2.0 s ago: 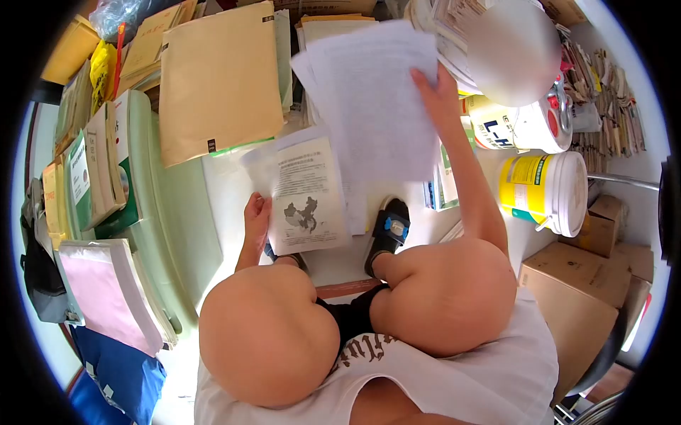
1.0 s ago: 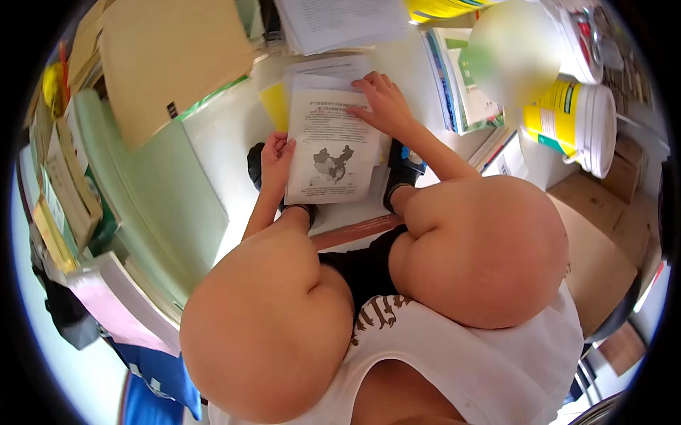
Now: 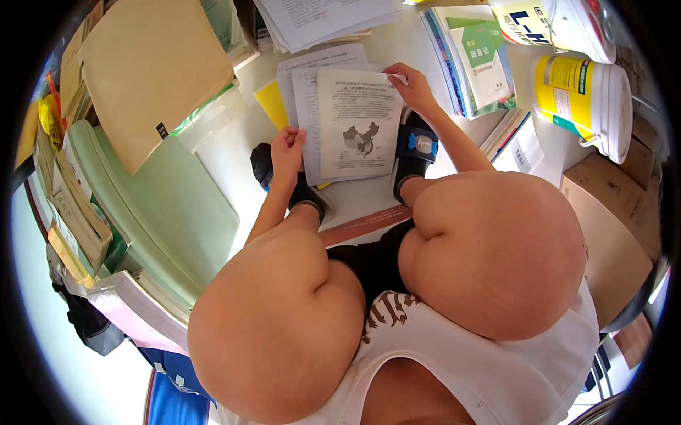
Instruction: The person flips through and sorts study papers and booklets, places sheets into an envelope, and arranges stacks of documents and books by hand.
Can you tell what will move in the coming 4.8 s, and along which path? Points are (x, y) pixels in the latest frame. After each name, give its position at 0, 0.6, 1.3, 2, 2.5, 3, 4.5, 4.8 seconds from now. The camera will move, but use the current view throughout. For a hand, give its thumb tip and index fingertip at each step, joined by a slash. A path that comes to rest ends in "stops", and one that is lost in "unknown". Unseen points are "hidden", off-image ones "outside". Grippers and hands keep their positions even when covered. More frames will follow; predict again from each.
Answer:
folded exam paper with map: (359, 124) (357, 132) (354, 132) (360, 115) (363, 111) (328, 116) (354, 122) (355, 83)
loose white worksheets: (306, 119) (308, 93) (308, 93) (308, 93) (308, 93) (308, 93) (329, 74) (268, 76)
left hand: (303, 131)/(302, 132) (315, 119)/(322, 116) (328, 108)/(328, 111) (272, 126)/(276, 128) (279, 118)/(280, 120) (284, 111)/(283, 114) (329, 139)/(319, 122) (323, 121)/(321, 102)
right hand: (390, 77)/(386, 73) (380, 79)/(375, 77) (357, 92)/(359, 76) (424, 82)/(418, 75) (420, 76)/(415, 69) (388, 79)/(376, 80) (386, 103)/(383, 87) (413, 74)/(410, 43)

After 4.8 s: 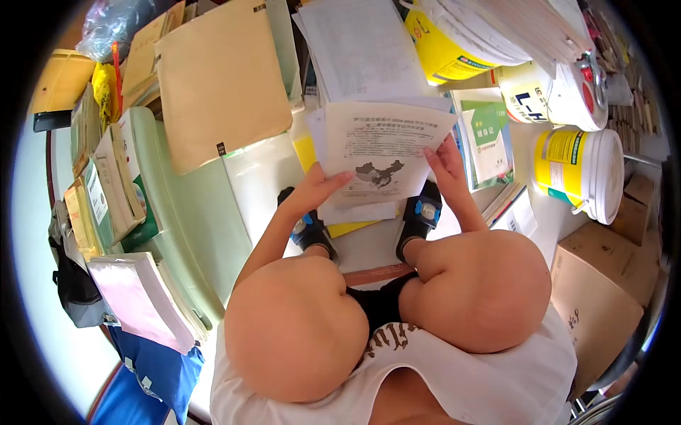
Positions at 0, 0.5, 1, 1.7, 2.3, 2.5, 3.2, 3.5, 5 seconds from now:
folded exam paper with map: (381, 151) (360, 47) (363, 69) (363, 69) (363, 69) (363, 69) (363, 69) (363, 69) hidden
white worksheet with two pictures: (362, 212) (362, 212) (362, 212) (359, 170) (368, 186) (368, 186) (370, 180) (375, 168) (370, 86)
folded cream text sheet: hidden hidden hidden hidden (353, 138) (353, 138) (353, 138) hidden (359, 171)
loose white worksheets: (321, 133) (361, 112) hidden hidden hidden hidden hidden hidden hidden
left hand: (352, 177)/(352, 161) (338, 74)/(324, 57) (324, 146)/(322, 137) (330, 181)/(325, 169) (335, 160)/(333, 151) (340, 160)/(338, 155) (334, 167)/(329, 159) (322, 142)/(316, 134) (333, 177)/(324, 164)
right hand: (426, 149)/(427, 124) (421, 66)/(411, 47) (424, 98)/(413, 85) (392, 161)/(393, 156) (400, 170)/(401, 169) (399, 167)/(399, 166) (404, 163)/(406, 163) (415, 150)/(414, 146) (386, 160)/(392, 153)

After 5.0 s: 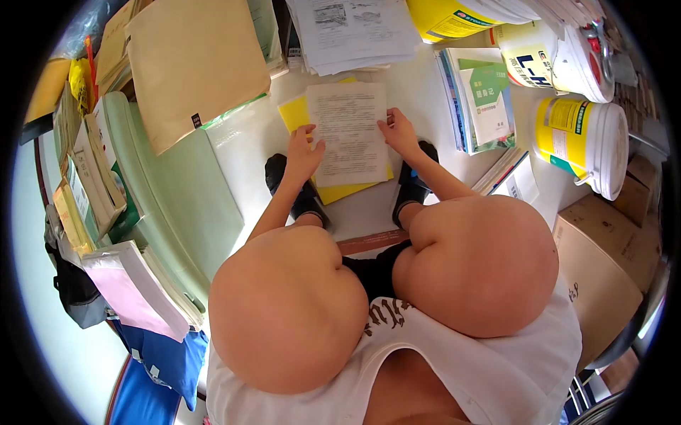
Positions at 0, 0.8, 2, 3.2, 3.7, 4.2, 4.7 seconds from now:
folded cream text sheet: (349, 133) (359, 138) (350, 141) (359, 145) (359, 143) (349, 126) (355, 80)
left hand: (322, 141)/(312, 128) (338, 134)/(344, 124) (338, 138)/(328, 109) (333, 140)/(322, 141) (343, 146)/(336, 140) (325, 141)/(327, 125) (317, 105)/(308, 84)
right hand: (379, 121)/(385, 114) (378, 122)/(371, 121) (349, 138)/(347, 127) (358, 134)/(354, 123) (357, 135)/(354, 118) (369, 131)/(366, 120) (394, 82)/(401, 61)

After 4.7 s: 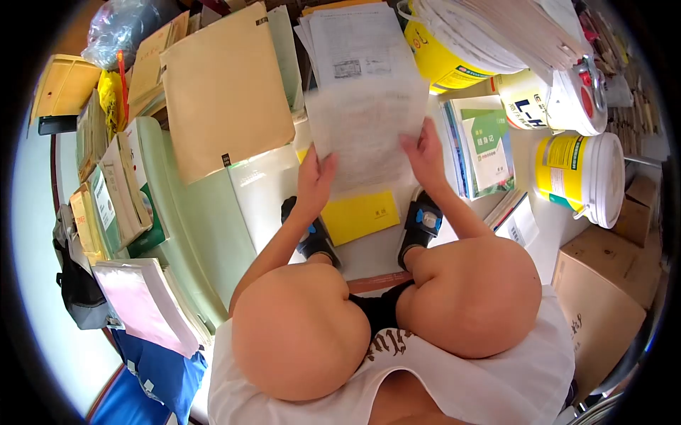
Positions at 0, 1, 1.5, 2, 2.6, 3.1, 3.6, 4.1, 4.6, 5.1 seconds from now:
folded cream text sheet: (368, 136) (352, 49) (358, 59) (373, 120) hidden hidden hidden hidden hidden (391, 176)
thick stack of white papers: (360, 64) (361, 63) (367, 70) (377, 128) (371, 146) (358, 161) (360, 167) (362, 180) (356, 167) (393, 166)
yellow workbook with red label: (356, 207) (356, 207) (356, 207) (356, 207) (356, 207) (356, 207) (356, 207) (356, 207) (356, 207) (327, 200)
left hand: (334, 156)/(327, 137) (336, 84)/(318, 80) (347, 107)/(329, 96) (358, 131)/(362, 130) (350, 170)/(340, 153) (341, 181)/(326, 163) (349, 186)/(323, 166) (337, 183)/(328, 172) (339, 190)/(329, 176) (320, 190)/(299, 179)
right hand: (401, 137)/(408, 118) (388, 74)/(414, 56) (410, 87)/(424, 81) (420, 158)/(417, 143) (390, 157)/(392, 142) (383, 169)/(386, 146) (377, 178)/(377, 162) (378, 175)/(379, 165) (380, 173)/(382, 165) (409, 174)/(405, 159)

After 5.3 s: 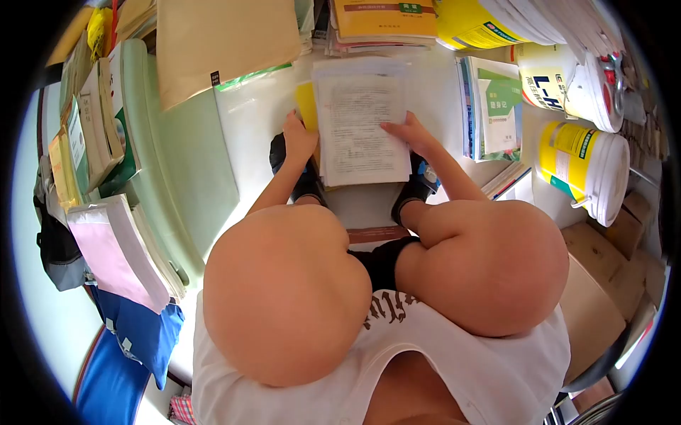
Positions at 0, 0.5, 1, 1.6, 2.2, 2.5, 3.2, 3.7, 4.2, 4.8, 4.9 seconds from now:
folded cream text sheet: (363, 127) (362, 129) (369, 125) (375, 124) (494, 109) hidden hidden hidden hidden hidden hidden
thick stack of white papers: (363, 121) (362, 123) (370, 118) (378, 117) (504, 102) (438, 31) (366, 55) (375, 73) (361, 70) stops
yellow workbook with red label: (309, 115) (310, 121) (303, 130) (305, 133) (380, 155) (416, 138) (356, 125) (369, 115) (363, 132) (362, 128) (361, 127)
left hand: (319, 126)/(294, 110) (320, 114)/(314, 120) (339, 138)/(322, 118) (333, 128)/(336, 117) (335, 148)/(340, 130) (351, 123)/(357, 104) (324, 112)/(316, 103) (339, 124)/(317, 98) (335, 122)/(327, 106) (342, 156)/(350, 160) (338, 143)/(338, 138)
right hand: (383, 126)/(381, 115) (382, 126)/(379, 117) (383, 125)/(381, 117) (394, 127)/(393, 116) (505, 128)/(510, 120) (441, 122)/(440, 104) (394, 129)/(384, 124) (391, 130)/(395, 113) (385, 130)/(385, 116) stops

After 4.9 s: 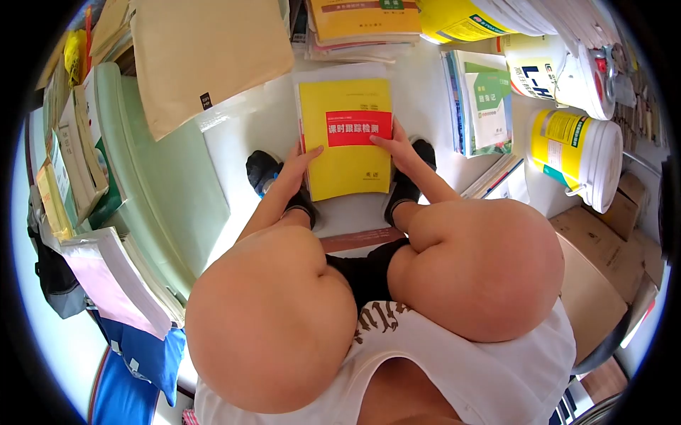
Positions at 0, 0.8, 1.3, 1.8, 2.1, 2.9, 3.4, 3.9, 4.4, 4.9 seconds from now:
thick stack of white papers: (344, 72) (355, 115) (355, 113) (353, 80) (338, 103) (341, 104) (304, 88) (201, 29) (199, 19) (371, 52)
yellow workbook with red label: (347, 137) (358, 129) (358, 128) (356, 103) (380, 110) (387, 117) (386, 127) (360, 126) (368, 149) (368, 149)
left hand: (325, 151)/(325, 144) (335, 140)/(306, 104) (324, 128)/(309, 104) (324, 121)/(319, 113) (352, 126)/(338, 89) (351, 117)/(353, 89) (272, 110)/(262, 79) (157, 49)/(163, 36) (151, 44)/(157, 26) (327, 87)/(317, 67)
right hand: (371, 136)/(375, 116) (378, 123)/(379, 103) (374, 124)/(371, 101) (374, 114)/(376, 99) (393, 113)/(382, 101) (402, 121)/(387, 113) (404, 130)/(394, 121) (380, 121)/(380, 112) (371, 31)/(370, 20) (401, 88)/(407, 71)

